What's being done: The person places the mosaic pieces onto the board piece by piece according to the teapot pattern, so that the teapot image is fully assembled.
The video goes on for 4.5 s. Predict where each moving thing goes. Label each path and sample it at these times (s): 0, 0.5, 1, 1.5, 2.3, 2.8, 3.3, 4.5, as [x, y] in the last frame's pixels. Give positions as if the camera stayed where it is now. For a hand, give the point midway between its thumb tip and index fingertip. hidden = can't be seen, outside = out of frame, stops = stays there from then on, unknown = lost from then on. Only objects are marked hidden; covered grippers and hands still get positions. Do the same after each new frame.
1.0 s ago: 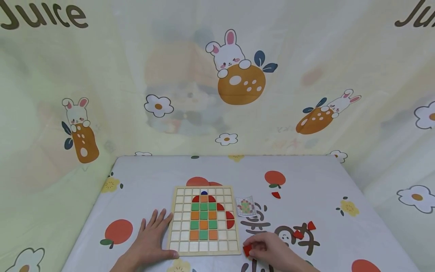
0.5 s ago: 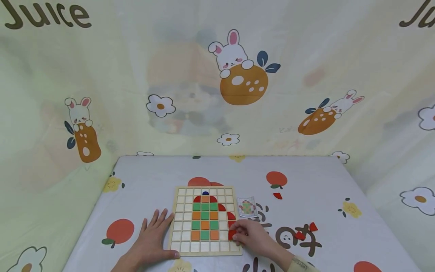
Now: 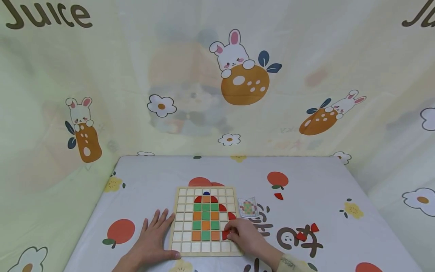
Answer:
red quarter-circle mosaic piece: [315, 227] [315, 227] [315, 227] [315, 227] [315, 228] [312, 225] [312, 233] [287, 222]
right hand: [231, 232] [231, 229] [269, 217] [312, 214] [315, 226] [310, 224] [312, 229] [288, 221]

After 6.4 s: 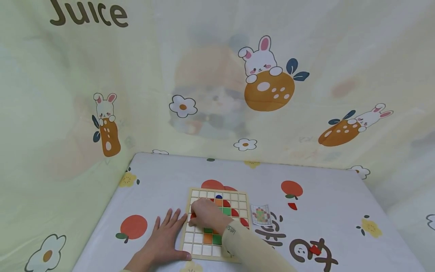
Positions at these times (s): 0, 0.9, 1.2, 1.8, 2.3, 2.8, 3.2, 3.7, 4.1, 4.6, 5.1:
red quarter-circle mosaic piece: [315, 250] [315, 250] [315, 250] [315, 250] [315, 250] [315, 250] [315, 249] [315, 249] [299, 238] [259, 223] [226, 219]
right hand: [199, 218] [198, 216] [200, 216] [209, 208] [278, 196] [305, 213] [316, 245] [315, 246] [298, 236] [261, 223] [229, 218]

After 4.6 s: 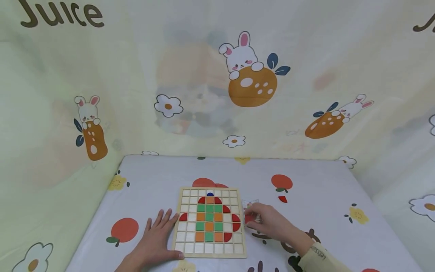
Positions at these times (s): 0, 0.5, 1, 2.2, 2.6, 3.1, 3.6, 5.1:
red quarter-circle mosaic piece: [249, 218] [216, 216] [199, 216] [192, 217] stops
right hand: [251, 218] [220, 215] [203, 216] [197, 217] [196, 216] [197, 215] [205, 208] [286, 196]

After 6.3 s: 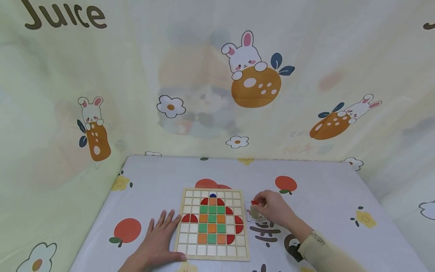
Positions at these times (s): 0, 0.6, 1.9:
red quarter-circle mosaic piece: [255, 202] [201, 220] [193, 225]
right hand: [258, 205] [208, 225] [200, 226]

